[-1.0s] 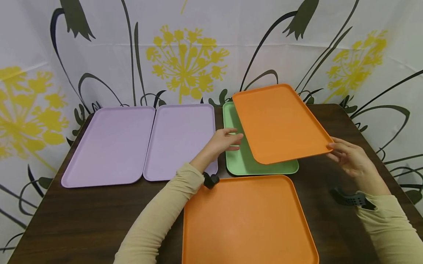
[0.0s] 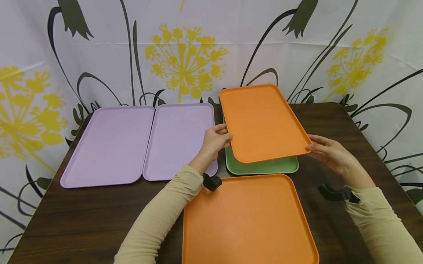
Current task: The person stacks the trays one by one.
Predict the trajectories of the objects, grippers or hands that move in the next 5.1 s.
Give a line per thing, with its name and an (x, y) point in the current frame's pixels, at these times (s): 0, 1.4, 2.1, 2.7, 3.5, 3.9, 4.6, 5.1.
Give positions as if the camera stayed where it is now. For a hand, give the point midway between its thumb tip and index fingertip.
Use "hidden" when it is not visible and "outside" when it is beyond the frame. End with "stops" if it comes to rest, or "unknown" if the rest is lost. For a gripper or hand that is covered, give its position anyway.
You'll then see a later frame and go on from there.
small orange tray: (262, 122) (259, 129) (258, 134) stops
left hand: (222, 130) (220, 135) (220, 139) (220, 140) (219, 140) (218, 140) (185, 132) (152, 135)
right hand: (298, 142) (284, 141) (282, 145) stops

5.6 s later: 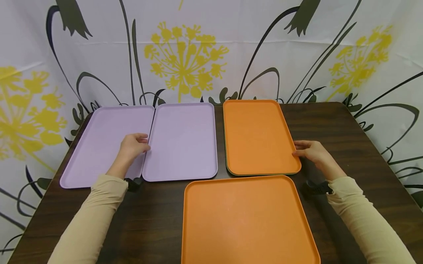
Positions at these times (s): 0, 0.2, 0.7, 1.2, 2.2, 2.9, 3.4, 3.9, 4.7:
left hand: (142, 142) (142, 143) (142, 144) (141, 145) (144, 146) (144, 142) (144, 135) (144, 133) (140, 134)
right hand: (282, 148) (282, 148) (282, 147) (283, 147) (282, 148) (282, 148) (282, 148) (282, 142) (261, 129)

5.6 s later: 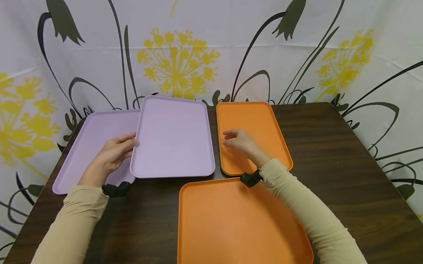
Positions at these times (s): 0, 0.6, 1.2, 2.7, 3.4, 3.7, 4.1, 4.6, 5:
small lavender tray: (174, 136) (180, 134) (192, 131) (233, 126) (248, 129) (250, 130) (252, 132) stops
left hand: (132, 138) (139, 136) (150, 134) (192, 131) (207, 135) (209, 136) (212, 137) stops
right hand: (215, 137) (209, 139) (220, 136) (256, 129) (269, 133) (272, 134) (273, 136) stops

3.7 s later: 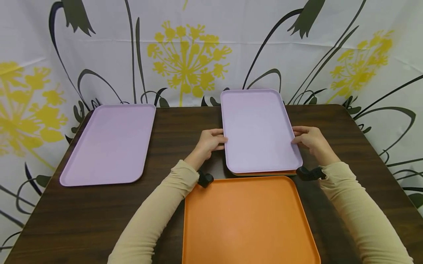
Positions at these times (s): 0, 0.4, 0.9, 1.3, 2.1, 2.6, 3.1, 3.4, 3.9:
left hand: (218, 134) (220, 136) (221, 137) (221, 137) (221, 137) (219, 138) (202, 132) (181, 125) (146, 123)

